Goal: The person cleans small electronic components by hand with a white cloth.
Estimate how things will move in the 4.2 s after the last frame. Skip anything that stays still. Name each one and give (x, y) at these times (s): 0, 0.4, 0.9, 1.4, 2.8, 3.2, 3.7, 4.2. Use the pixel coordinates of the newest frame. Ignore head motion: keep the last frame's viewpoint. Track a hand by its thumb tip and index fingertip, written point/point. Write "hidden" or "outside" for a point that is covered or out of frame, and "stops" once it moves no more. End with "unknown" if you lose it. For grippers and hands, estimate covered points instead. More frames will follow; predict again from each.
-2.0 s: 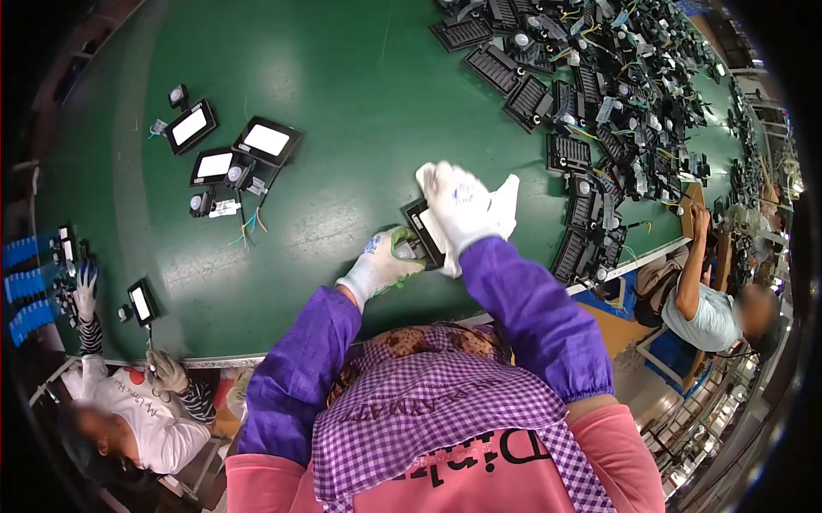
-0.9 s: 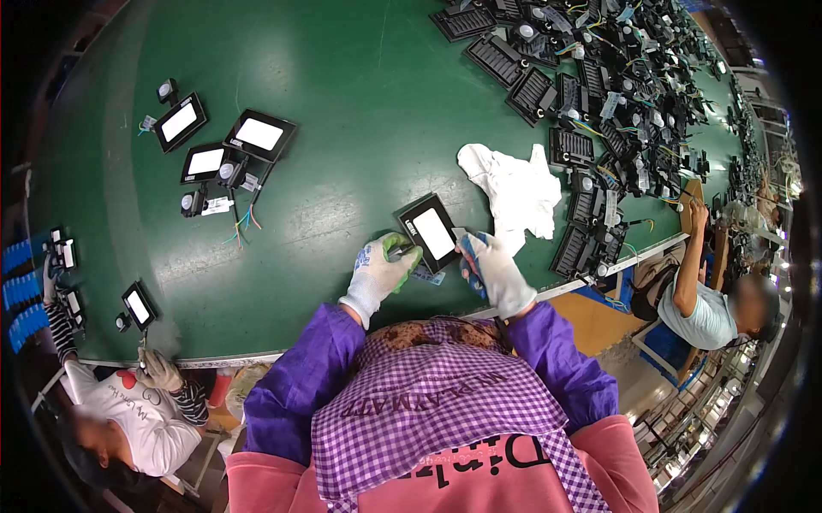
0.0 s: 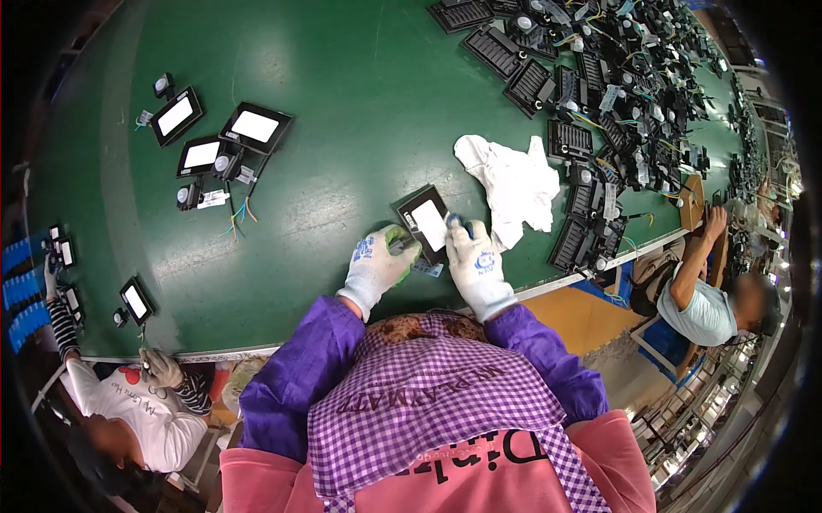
white cloth: (514, 183) (514, 183) (514, 183) (514, 183) (467, 233) (449, 241) (500, 241) (497, 210)
blue utility knife: (456, 224) (447, 209) (446, 202) (407, 200) hidden hidden hidden hidden
black LED floodlight with sensor: (428, 224) (426, 223) (412, 230) (413, 232) (420, 222) (417, 233) (429, 231) (427, 229)
left hand: (417, 248)/(406, 242) (414, 247)/(404, 237) (390, 242)/(380, 233) (392, 240)/(382, 227) (423, 270)/(408, 247) stops
right hand: (449, 239)/(454, 223) (440, 228)/(445, 207) (458, 220)/(444, 204) (418, 219)/(407, 203) (410, 226)/(420, 214) (412, 204)/(419, 200) (450, 228)/(458, 218) (433, 183)/(441, 175)

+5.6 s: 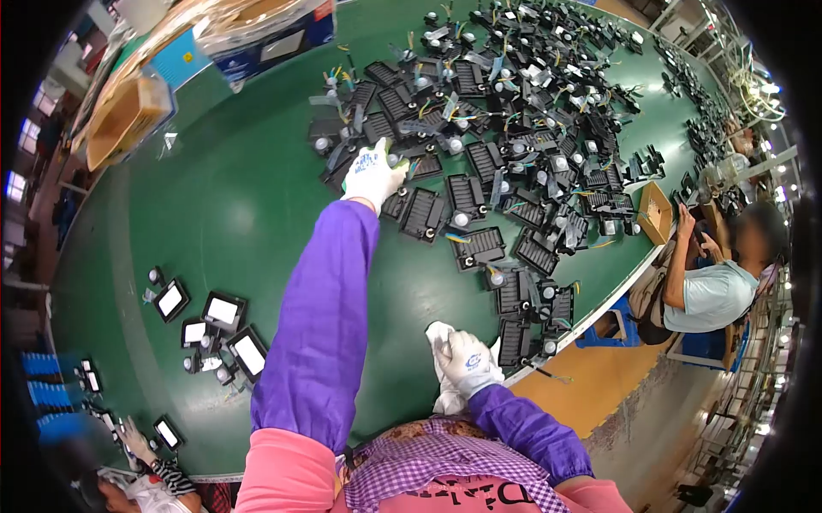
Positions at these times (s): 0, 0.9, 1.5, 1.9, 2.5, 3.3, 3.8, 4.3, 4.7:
white cloth: (450, 374) (447, 376) (447, 376) (399, 387) (402, 391) (381, 361) (383, 357) (394, 343) (410, 334)
black LED floodlight with sensor: (392, 199) (351, 335) (380, 347) (377, 343) (384, 342) (374, 350) (376, 347) (368, 350) (362, 351)
left hand: (404, 164)/(386, 148) (337, 386)/(317, 360) (379, 391)/(368, 374) (384, 388)/(371, 373) (383, 383)/(377, 369) (384, 388)/(373, 369) (383, 389)/(376, 373) (387, 387)/(381, 369) (377, 385)/(370, 363)
right hand: (438, 346)/(449, 338) (438, 344)/(450, 339) (439, 342)/(451, 340) (386, 357)/(397, 349) (390, 356)/(405, 353) (347, 341)/(356, 322) (344, 337)/(356, 323) (390, 345)/(353, 327) (406, 312)/(369, 300)

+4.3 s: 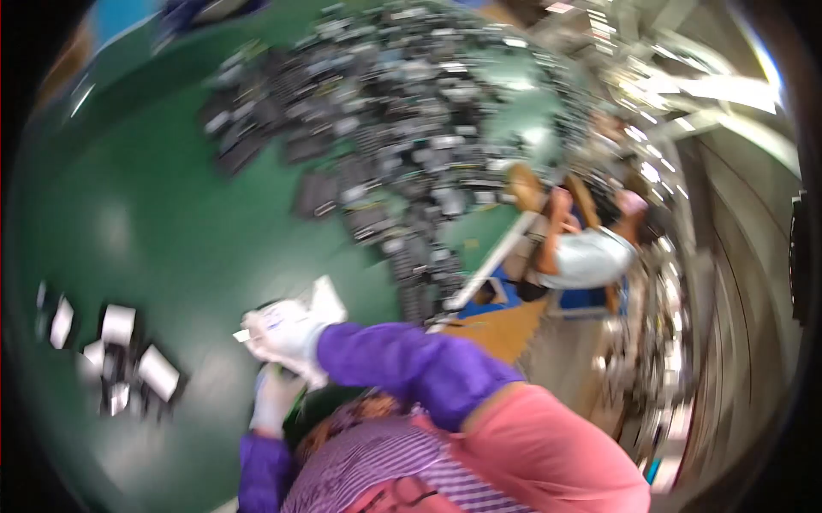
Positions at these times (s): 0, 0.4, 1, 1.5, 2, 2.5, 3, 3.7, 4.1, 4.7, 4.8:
white cloth: (308, 321) (316, 313) (306, 306) (326, 358) (310, 352) (311, 311) (327, 290) (327, 290) (333, 292) (331, 295) (341, 295)
black LED floodlight with sensor: (271, 351) (274, 351) (282, 339) (273, 338) (263, 333) (275, 340) (266, 339) (263, 337) (274, 337) stops
left hand: (309, 374)/(295, 357) (294, 377)/(279, 357) (303, 376)/(288, 359) (301, 372)/(287, 356) (300, 370)/(286, 356) (302, 372)/(285, 359) (304, 371)/(289, 357) (302, 370)/(285, 356) (297, 370)/(281, 354) stops
right hand: (306, 322)/(263, 313) (308, 291)/(269, 284) (292, 283)/(298, 277) (291, 332)/(296, 323) (282, 367)/(258, 321) (289, 274)/(296, 261) (281, 330)/(277, 306) (274, 330)/(270, 309) (270, 307)/(275, 294) (328, 265)/(329, 248) (333, 276)/(334, 259)

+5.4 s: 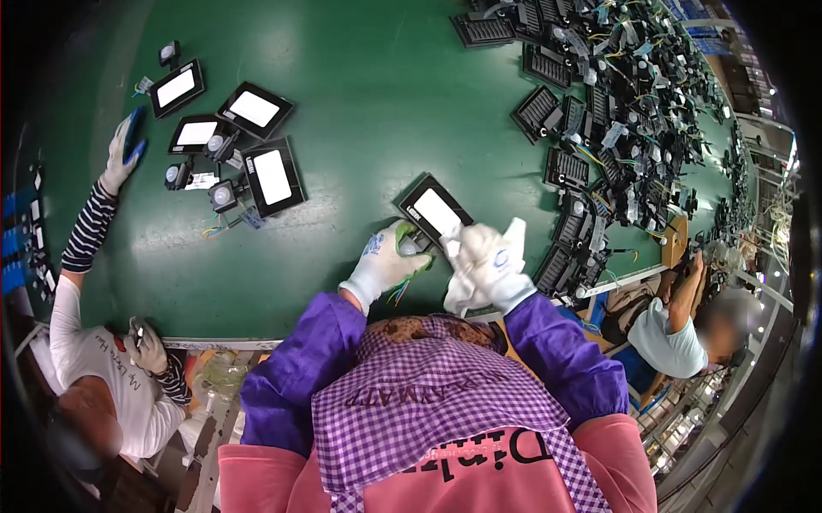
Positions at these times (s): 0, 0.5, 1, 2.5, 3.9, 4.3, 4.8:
white cloth: (473, 272) (436, 210) (480, 297) (493, 298) (460, 281) (457, 289) (464, 270)
black LED floodlight with sensor: (435, 213) (400, 171) (195, 194) (137, 205) stops
black LED floodlight with sensor: (537, 113) (537, 113) (537, 113) (473, 193) (455, 215) (459, 219) (449, 210)
left hand: (428, 258)/(417, 233) (393, 209)/(381, 191) (204, 166)/(201, 157) (447, 210)/(448, 173) (459, 263)/(441, 241) stops
right hand: (458, 248)/(462, 238) (440, 153)/(449, 160) (497, 271)/(500, 266) (511, 288)/(515, 286) (478, 234)/(484, 236) (487, 230)/(490, 234) (460, 225)/(468, 220)

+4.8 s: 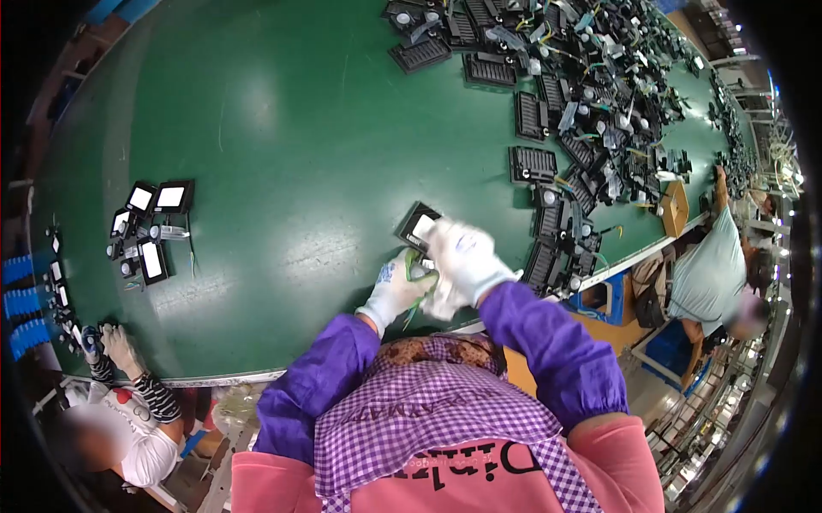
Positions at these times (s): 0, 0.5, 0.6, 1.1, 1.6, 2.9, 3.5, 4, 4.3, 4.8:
white cloth: (447, 282) (431, 243) (436, 245) (439, 243) (439, 241) (423, 247) (446, 300) (450, 244) (449, 312) (465, 300)
black LED floodlight with sensor: (421, 228) (410, 232) (404, 232) (411, 234) (412, 231) (398, 234) (417, 231) (416, 233) (408, 232) (200, 236)
left hand: (434, 277)/(422, 257) (435, 280)/(422, 261) (434, 280)/(421, 259) (433, 279)/(421, 259) (432, 279)/(417, 261) (406, 272)/(399, 254) (407, 272)/(396, 256) (407, 271)/(401, 252) (396, 269)/(388, 251) (429, 221)/(426, 180)
right hand: (429, 239)/(439, 234) (406, 204)/(418, 208) (399, 214)/(412, 215) (428, 255)/(408, 211) (421, 201)/(428, 193) (397, 212)/(404, 204) (412, 271)/(411, 256) (448, 187)/(454, 189) (441, 282)/(445, 272) (473, 264)/(482, 256)

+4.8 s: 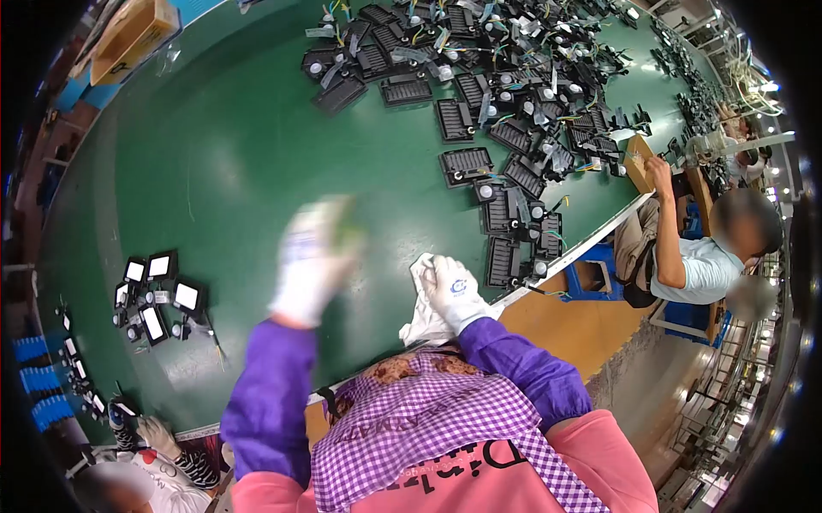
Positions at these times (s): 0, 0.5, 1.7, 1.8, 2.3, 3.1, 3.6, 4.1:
white cloth: (428, 310) (431, 313) (422, 274) (412, 277) (402, 261) (391, 256) (402, 297) (405, 300)
black LED floodlight with sensor: (465, 165) (462, 167) (383, 247) (383, 250) (376, 253) (369, 253) (387, 245) (385, 250)
left hand: (350, 242)/(339, 208) (481, 200)/(484, 175) (367, 278)/(332, 254) (377, 284)/(352, 256) (383, 282)/(375, 269) (383, 285)/(374, 273) (387, 286)/(378, 271) (391, 286)/(379, 273)
right hand: (427, 275)/(435, 265) (428, 278)/(434, 263) (431, 246)/(437, 237) (415, 249)/(421, 235) (383, 274)/(372, 229) (368, 255)/(363, 222) (383, 273)/(385, 259) (403, 263)/(410, 253)

